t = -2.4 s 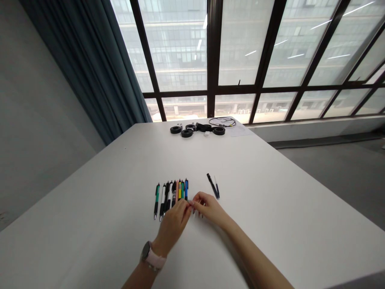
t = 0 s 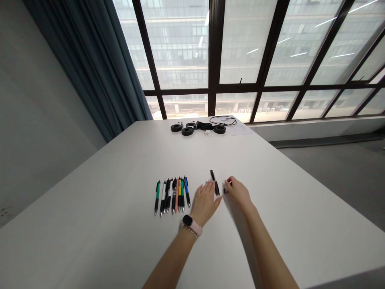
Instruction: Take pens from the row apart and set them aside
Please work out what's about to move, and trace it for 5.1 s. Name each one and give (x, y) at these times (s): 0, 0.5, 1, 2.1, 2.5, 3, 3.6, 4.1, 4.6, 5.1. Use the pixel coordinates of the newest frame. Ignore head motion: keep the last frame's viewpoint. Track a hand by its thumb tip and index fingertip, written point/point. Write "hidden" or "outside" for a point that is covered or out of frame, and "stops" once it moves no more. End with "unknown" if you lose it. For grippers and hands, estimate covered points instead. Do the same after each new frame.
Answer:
black pen barrel: (214, 181) (214, 181) (214, 181) (221, 178) stops
thin pen refill: (217, 185) (218, 185) (217, 184) hidden hidden (225, 180) stops
left hand: (220, 196)/(216, 183) (219, 198)/(214, 185) (218, 197)/(213, 185) (223, 194)/(225, 182) (227, 191)/(226, 182) (226, 194)/(226, 184) (226, 191)/(227, 184) (226, 191)/(226, 183) (223, 196)/(224, 187) (204, 204)/(205, 211)
right hand: (226, 182)/(226, 185) (222, 185)/(221, 184) (225, 179)/(225, 176) (226, 183)/(224, 182) (230, 182)/(227, 181) (229, 182)/(228, 182) (227, 180)/(226, 179) (228, 179)/(226, 180) (231, 178)/(228, 177) (208, 194)/(206, 195)

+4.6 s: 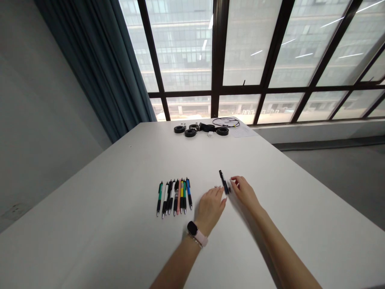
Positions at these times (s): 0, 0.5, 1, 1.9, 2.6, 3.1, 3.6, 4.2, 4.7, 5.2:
blue pen with black grip: (189, 193) (189, 193) (189, 193) (189, 193) (190, 192) (195, 191) (206, 188) (194, 190) (190, 202) (188, 200)
left hand: (224, 200)/(225, 191) (205, 208)/(206, 215) (197, 205)/(198, 213) (197, 207)/(199, 214) (199, 204)/(198, 214) (198, 204)/(198, 213) (199, 204)/(198, 214) (199, 197)/(197, 210) (199, 195)/(196, 210) (197, 194)/(195, 211)
right hand: (232, 182)/(230, 180) (209, 198)/(207, 199) (202, 209)/(196, 199) (200, 214)/(191, 199) (196, 214)/(193, 202) (197, 211)/(195, 206) (204, 200)/(204, 197) (207, 190)/(203, 194) (205, 190)/(205, 210) (203, 196)/(206, 210)

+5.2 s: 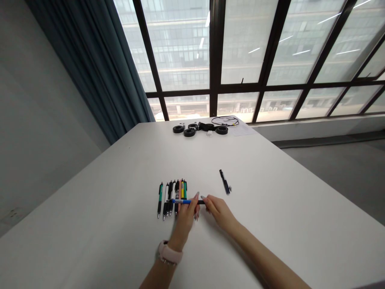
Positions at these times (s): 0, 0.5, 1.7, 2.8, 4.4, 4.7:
right hand: (204, 196)/(208, 211) (205, 194)/(209, 209) (206, 195)/(202, 191) (205, 197)/(202, 195) (205, 196)/(207, 206) (205, 194)/(208, 203)

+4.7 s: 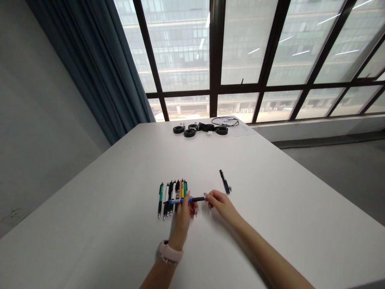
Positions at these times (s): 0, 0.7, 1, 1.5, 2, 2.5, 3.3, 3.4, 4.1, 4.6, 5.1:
left hand: (189, 192)/(193, 202) (196, 193)/(199, 195) (197, 194)/(199, 196) (195, 194)/(197, 195) (196, 195)/(196, 194) (202, 199)/(202, 195) (198, 197)/(195, 195) (197, 196)/(194, 194) stops
right hand: (205, 194)/(208, 203) (207, 195)/(209, 199) (207, 195)/(208, 199) (204, 200)/(208, 198) (206, 197)/(207, 195) (207, 196)/(209, 199) (221, 183)/(222, 180) (226, 181)/(230, 175) (227, 183)/(226, 177) (234, 184)/(234, 178) (233, 185)/(231, 178)

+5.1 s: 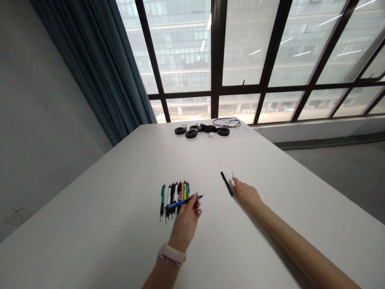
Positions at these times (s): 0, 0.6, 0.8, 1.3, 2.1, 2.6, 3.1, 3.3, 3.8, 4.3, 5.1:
black pen barrel: (227, 184) (227, 184) (227, 184) (227, 184) (234, 178) (237, 180) stops
thin pen refill: (234, 181) (237, 179) (237, 179) hidden hidden hidden (243, 182) stops
right hand: (236, 186)/(233, 180) (242, 184)/(238, 177) (242, 183)/(239, 176) (232, 186)/(232, 177) (239, 187)/(236, 185) (242, 181)/(241, 178) (244, 178)/(243, 174) (242, 179)/(241, 174) (243, 186)/(243, 179) (242, 194)/(239, 185) (247, 187)/(243, 179)

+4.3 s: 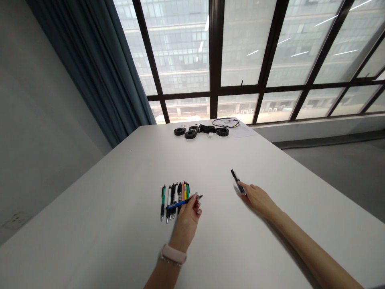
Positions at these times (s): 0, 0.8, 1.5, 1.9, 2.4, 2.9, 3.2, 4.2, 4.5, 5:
left hand: (197, 196)/(195, 195) (197, 196)/(195, 195) (197, 196)/(195, 195) (197, 195)/(195, 196) (197, 195)/(200, 197) (201, 197)/(202, 200) (200, 198)/(201, 199) (203, 198)/(201, 199) (201, 195)/(198, 197) (198, 196)/(198, 196)
right hand: (242, 194)/(239, 185) (246, 187)/(243, 179) (248, 185)/(244, 177) (246, 181)/(244, 176) (203, 197)/(202, 193) (206, 199)/(205, 198) (206, 201)/(207, 202) (209, 201)/(210, 209) (211, 199)/(214, 206) (213, 197)/(215, 200)

